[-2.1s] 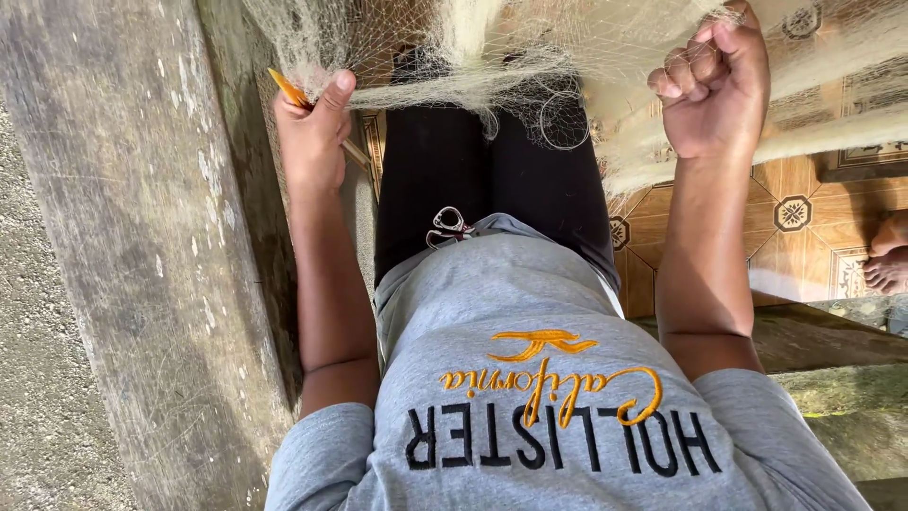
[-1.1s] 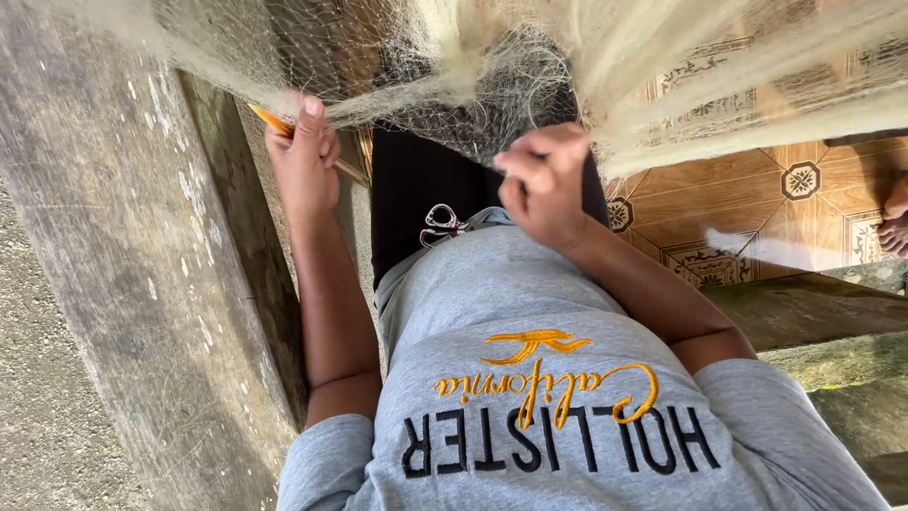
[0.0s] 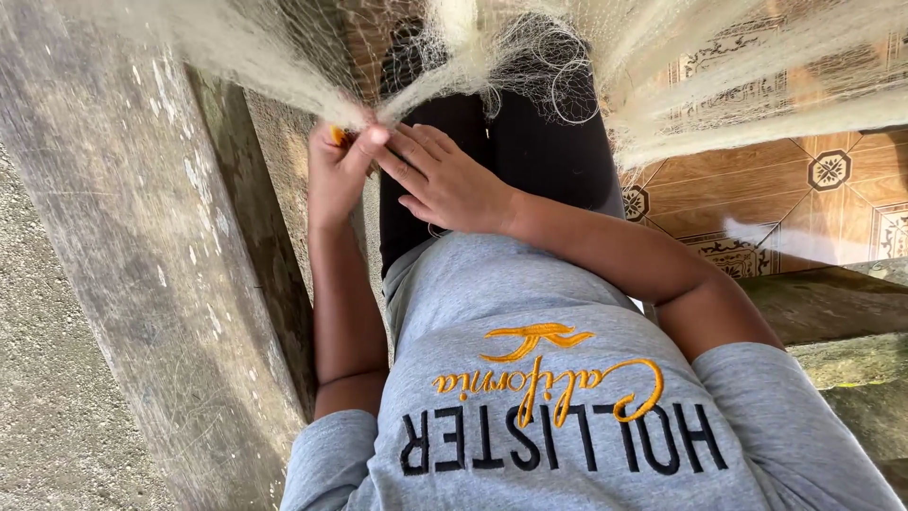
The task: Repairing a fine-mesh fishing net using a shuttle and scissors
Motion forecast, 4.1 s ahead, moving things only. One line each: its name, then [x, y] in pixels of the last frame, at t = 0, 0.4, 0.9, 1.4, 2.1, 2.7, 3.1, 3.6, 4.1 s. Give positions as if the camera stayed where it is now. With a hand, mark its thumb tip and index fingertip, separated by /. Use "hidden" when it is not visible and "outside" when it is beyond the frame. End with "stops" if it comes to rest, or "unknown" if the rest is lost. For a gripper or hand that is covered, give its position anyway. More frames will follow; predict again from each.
orange netting shuttle: [348, 141] [332, 135] [339, 122] [330, 109] [248, 104] [361, 147] [377, 114] [392, 104] [407, 116]
left hand: [374, 123]/[378, 124] [324, 102]/[345, 96] [325, 81]/[330, 91] [310, 67]/[327, 65] [197, 78]/[217, 72] [359, 144]/[389, 92] [383, 76]/[399, 79] [402, 70]/[407, 60] [451, 134]/[421, 67]
right hand: [394, 196]/[366, 148] [483, 80]/[496, 16] [675, 6]/[672, 20] outside [539, 117]/[540, 115] [416, 206]/[403, 140] [496, 117]/[488, 98] outside [660, 21]/outside

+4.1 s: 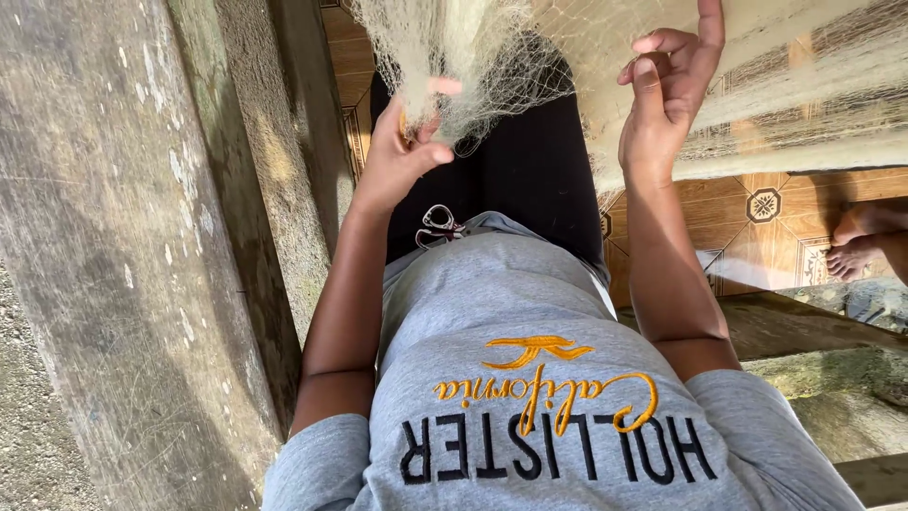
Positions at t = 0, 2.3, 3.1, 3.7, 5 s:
pale fine-mesh fishing net: [468, 57] [504, 79] [501, 92] stops
orange netting shuttle: [404, 125] [452, 83] [446, 112] [461, 120] [455, 127]
left hand: [449, 145]/[419, 79] [498, 37]/[517, 46] [488, 69]/[512, 80] [505, 81]/[527, 90] [507, 104]/[512, 99]
right hand: [646, 60]/[710, 2] [609, 59]/[617, 60] [534, 136]/[531, 114] [533, 132]/[526, 116] [539, 139]/[542, 144]

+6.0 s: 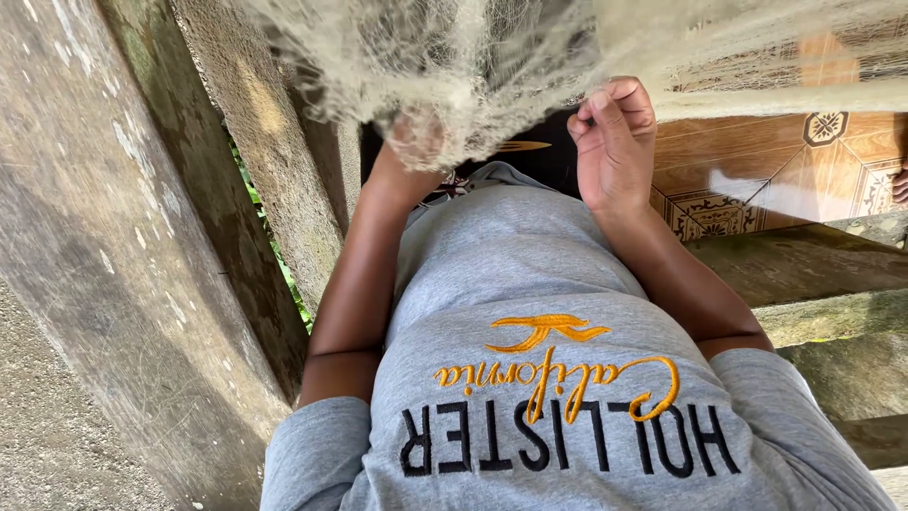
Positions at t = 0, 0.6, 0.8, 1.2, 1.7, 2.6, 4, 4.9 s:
pale fine-mesh fishing net: [468, 64] [482, 41] [484, 41] [488, 45] [498, 49] [498, 63] [500, 53] [478, 47]
small metal scissors: [454, 187] [454, 187] [449, 190] [530, 185] [560, 171] [586, 164] [583, 162] [506, 170]
left hand: [471, 144]/[462, 139] [426, 171]/[441, 175] [423, 192]/[434, 187] [499, 225]/[511, 184] [523, 203]/[538, 157] [536, 203]/[556, 160] [524, 200]/[547, 168] [462, 154]/[475, 158]
right hand: [597, 96]/[607, 104] [596, 103]/[602, 109] [591, 114]/[597, 119] [604, 117]/[605, 126] [613, 136]/[617, 139] [609, 156]/[617, 153] [609, 152]/[610, 151] [611, 123]/[614, 129]

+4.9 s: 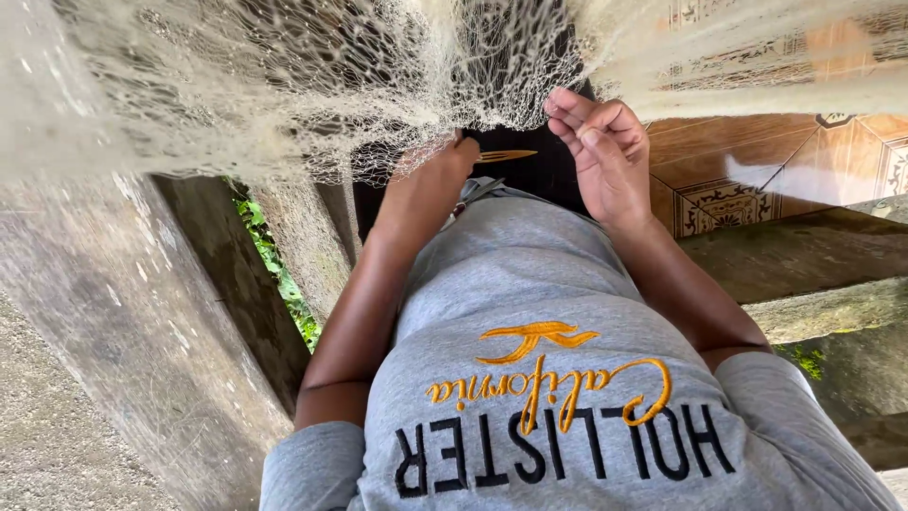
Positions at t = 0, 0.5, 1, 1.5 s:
pale fine-mesh fishing net: [447, 68] [455, 71] [433, 63] [374, 83]
orange netting shuttle: [485, 156] [480, 174] [492, 85] [418, 68]
left hand: [446, 170]/[460, 173] [503, 185]/[499, 169] [514, 98]/[503, 88] [455, 82]/[448, 74]
right hand: [583, 132]/[588, 137] [590, 125]/[593, 133] [568, 123]/[570, 131] [552, 100]/[557, 104]

